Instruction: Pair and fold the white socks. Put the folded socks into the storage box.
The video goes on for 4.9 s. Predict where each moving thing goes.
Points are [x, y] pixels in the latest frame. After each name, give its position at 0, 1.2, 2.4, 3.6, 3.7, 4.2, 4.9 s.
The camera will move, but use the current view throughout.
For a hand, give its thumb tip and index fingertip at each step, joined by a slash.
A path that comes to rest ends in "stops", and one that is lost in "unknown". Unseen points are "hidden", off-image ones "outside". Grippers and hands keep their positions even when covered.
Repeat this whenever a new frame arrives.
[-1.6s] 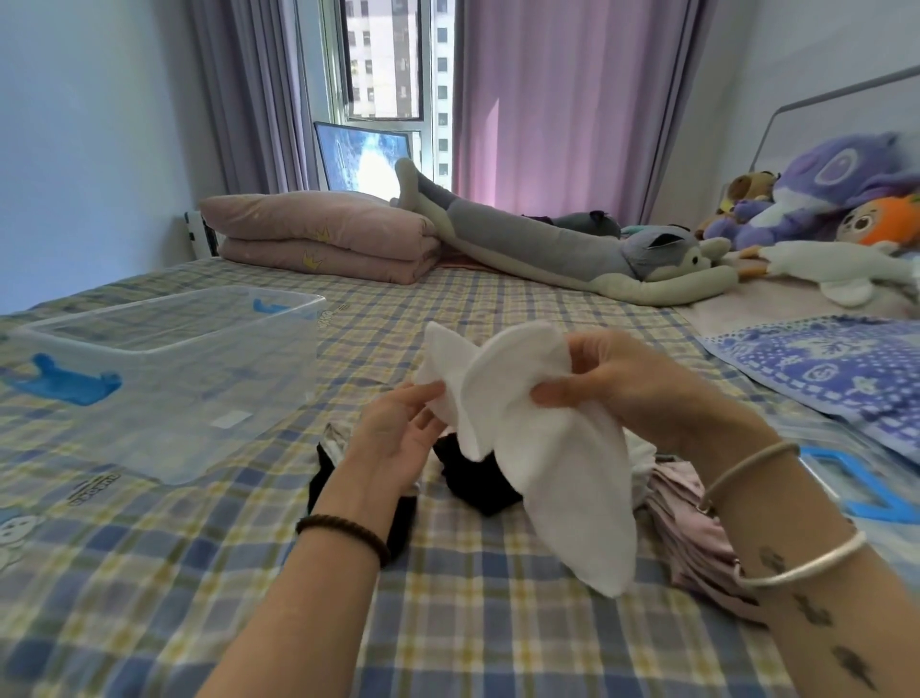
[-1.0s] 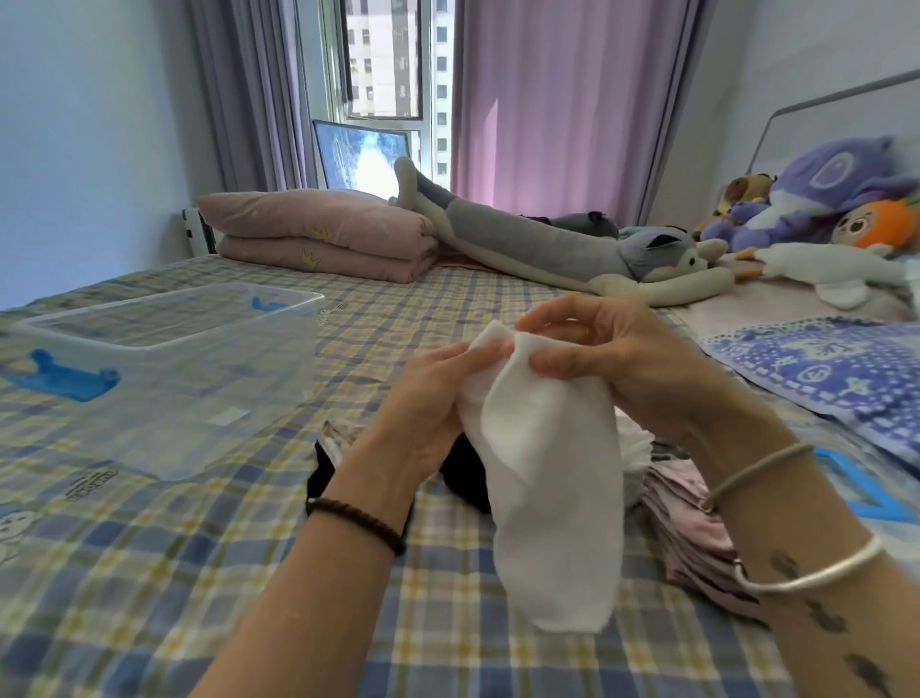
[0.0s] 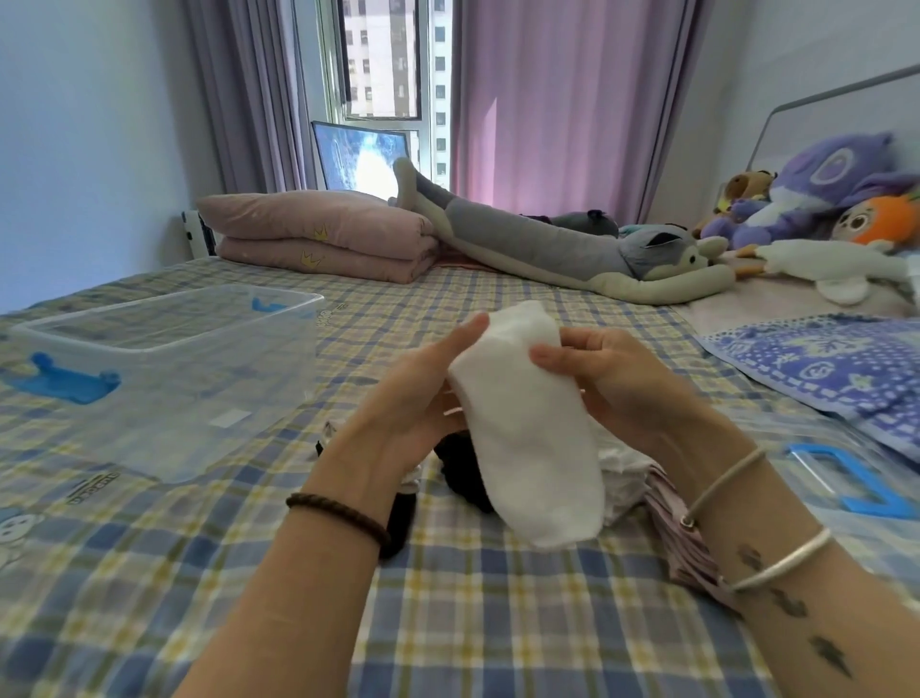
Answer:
pair of white socks: [529, 425] [537, 371] [589, 413] hidden hidden hidden hidden
stack of folded white socks: [618, 472] [618, 472] [599, 462] [510, 354] [488, 347] [382, 258] [250, 344]
left hand: [498, 325]/[513, 345] [524, 321]/[532, 332] [581, 431]/[577, 408] [467, 313]/[484, 301] [439, 282]/[470, 310] [370, 219]/[358, 243] [238, 302]/[246, 311]
right hand: [522, 355]/[508, 344] [547, 362]/[530, 351] [569, 421]/[580, 444] [497, 287]/[500, 318] [490, 281]/[486, 310] [406, 237]/[393, 258] [226, 295]/[246, 315]

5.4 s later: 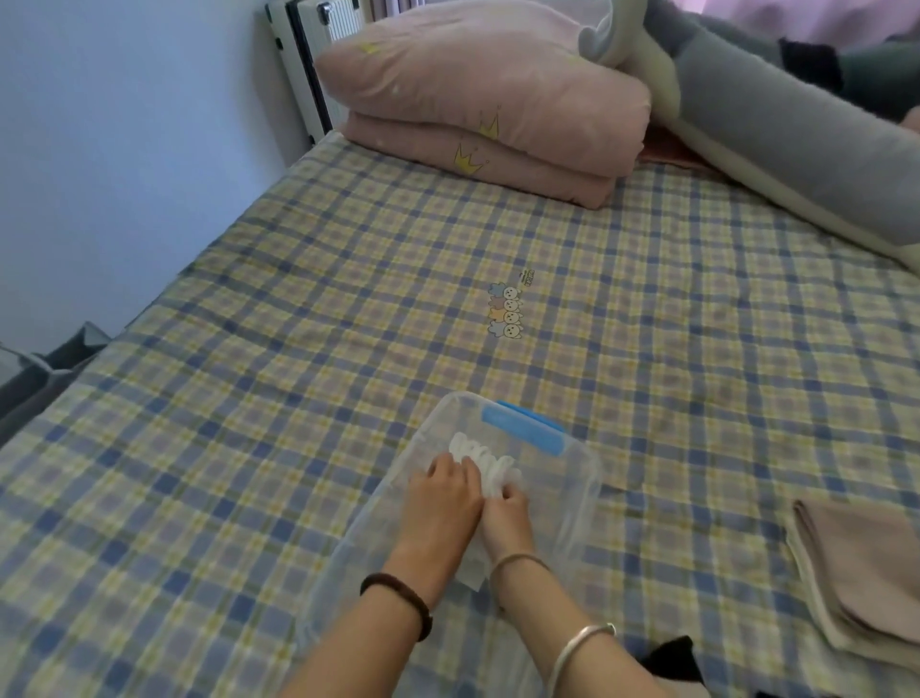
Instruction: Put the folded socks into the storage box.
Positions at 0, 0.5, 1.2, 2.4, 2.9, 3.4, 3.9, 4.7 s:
stack of folded white socks: [482, 472] [512, 526] [462, 484] stops
stack of folded black socks: outside outside outside [668, 528] [580, 497] [525, 513] [508, 519] [526, 531]
left hand: [456, 484]/[463, 454] [513, 471]/[515, 442] outside/[654, 649] [649, 492]/[622, 438] [537, 527]/[563, 488] [501, 531]/[508, 508] [498, 544]/[508, 509] [514, 507]/[524, 497]
right hand: [475, 484]/[484, 475] [535, 468]/[519, 460] [780, 695]/[767, 672] [662, 518]/[653, 492] [578, 469]/[626, 440] [536, 476]/[574, 442] [515, 489]/[530, 472] [580, 470]/[560, 485]

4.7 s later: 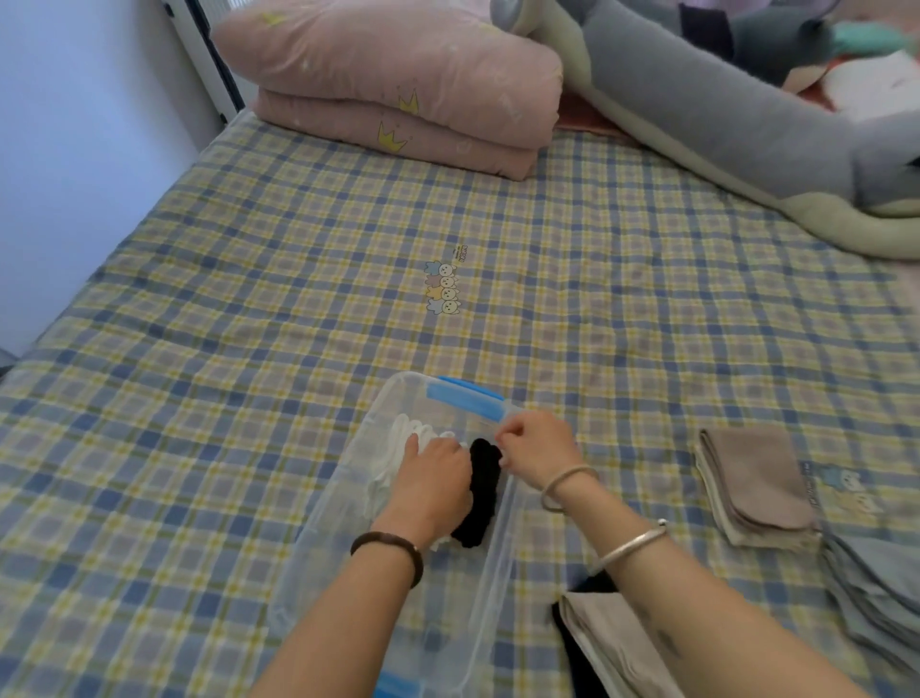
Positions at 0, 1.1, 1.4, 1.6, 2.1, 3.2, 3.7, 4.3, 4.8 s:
stack of folded gray socks: [877, 593] [850, 593] [851, 594] [900, 606] outside [684, 558] [414, 541] [399, 585] [390, 615]
stack of folded pink socks: outside outside outside outside hidden [738, 505] [425, 465] [403, 532] [394, 555]
left hand: [457, 471]/[467, 460] [888, 592]/[858, 556] [887, 589]/[845, 576] outside/[823, 532] outside [641, 504]/[633, 498] [373, 515]/[365, 479] [370, 606]/[377, 491] [364, 561]/[377, 528]
right hand: [511, 429]/[495, 445] [857, 573]/[849, 588] [877, 574]/[855, 581] outside/[904, 589] outside [705, 578]/[718, 500] [396, 553]/[442, 457] [366, 603]/[369, 517] [395, 619]/[405, 528]

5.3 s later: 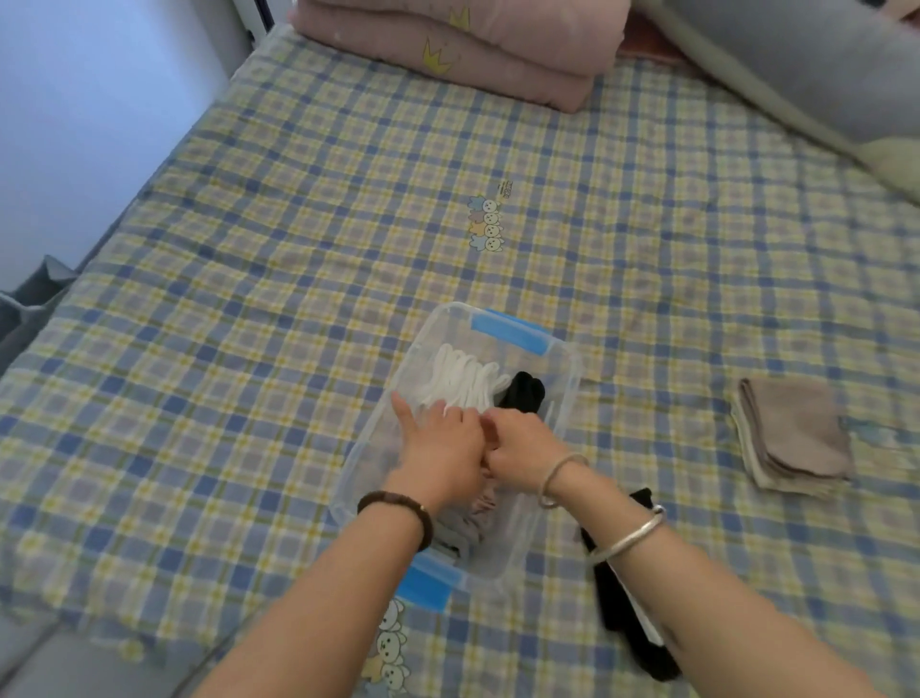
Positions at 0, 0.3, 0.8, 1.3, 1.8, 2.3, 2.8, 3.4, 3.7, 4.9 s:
stack of beige, white and black socks: [632, 597] [632, 597] [679, 559] [835, 430] [775, 427] [779, 429] [644, 370] [450, 475] [446, 472] [457, 488]
stack of folded tan socks: [792, 432] [792, 432] [792, 432] [808, 435] [824, 438] [820, 426] [692, 344] [490, 395] [478, 385] [498, 391]
left hand: [474, 455]/[470, 418] [649, 476]/[629, 441] [669, 532]/[642, 524] [815, 413]/[778, 399] [755, 416]/[723, 411] [769, 410]/[732, 403] [619, 345]/[607, 340] [444, 464]/[451, 457] [441, 474]/[400, 484] [710, 419]/[695, 370]
right hand: [478, 445]/[470, 435] [651, 517]/[668, 505] [661, 549]/[652, 537] [816, 414]/[813, 407] [799, 403]/[762, 428] [785, 413]/[761, 423] [658, 319]/[626, 344] [503, 385]/[504, 381] [502, 356]/[505, 350] [703, 408]/[685, 387]

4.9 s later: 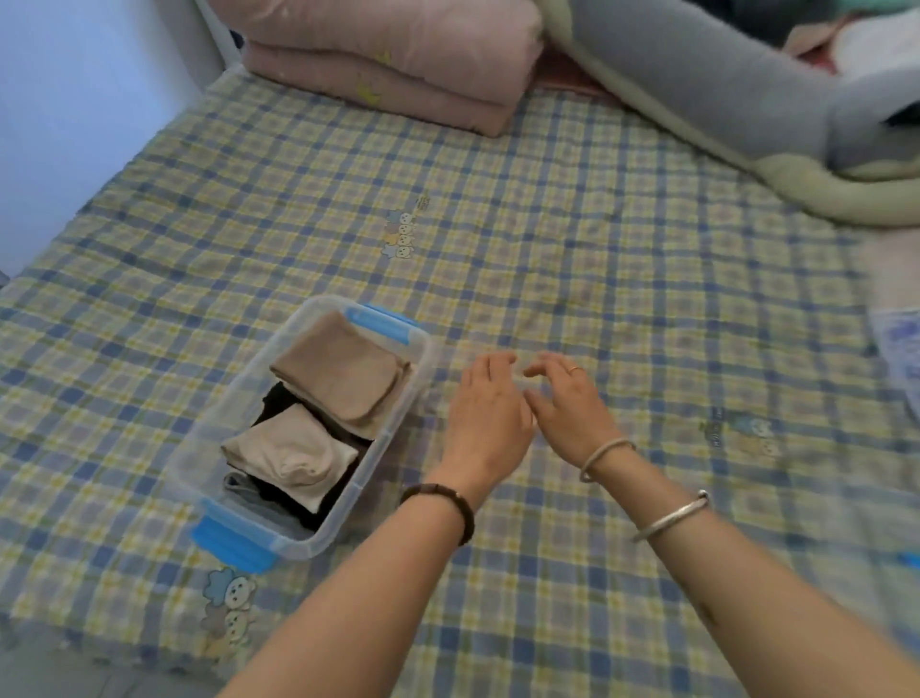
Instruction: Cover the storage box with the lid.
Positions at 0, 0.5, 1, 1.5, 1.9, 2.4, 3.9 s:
clear lid with blue handle: [904, 593] [904, 593] [861, 602] [788, 523] [577, 444] [347, 425] [368, 442]
left hand: [519, 390]/[513, 347] [842, 519]/[827, 483] [882, 573]/[816, 512] [794, 494]/[745, 444] [547, 398]/[538, 370] [273, 376]/[271, 344] [319, 388]/[302, 317]
right hand: [526, 384]/[521, 367] [873, 533]/[870, 524] outside [884, 523]/outside [674, 393]/[713, 400] [379, 356]/[433, 337] [345, 359]/[415, 319]

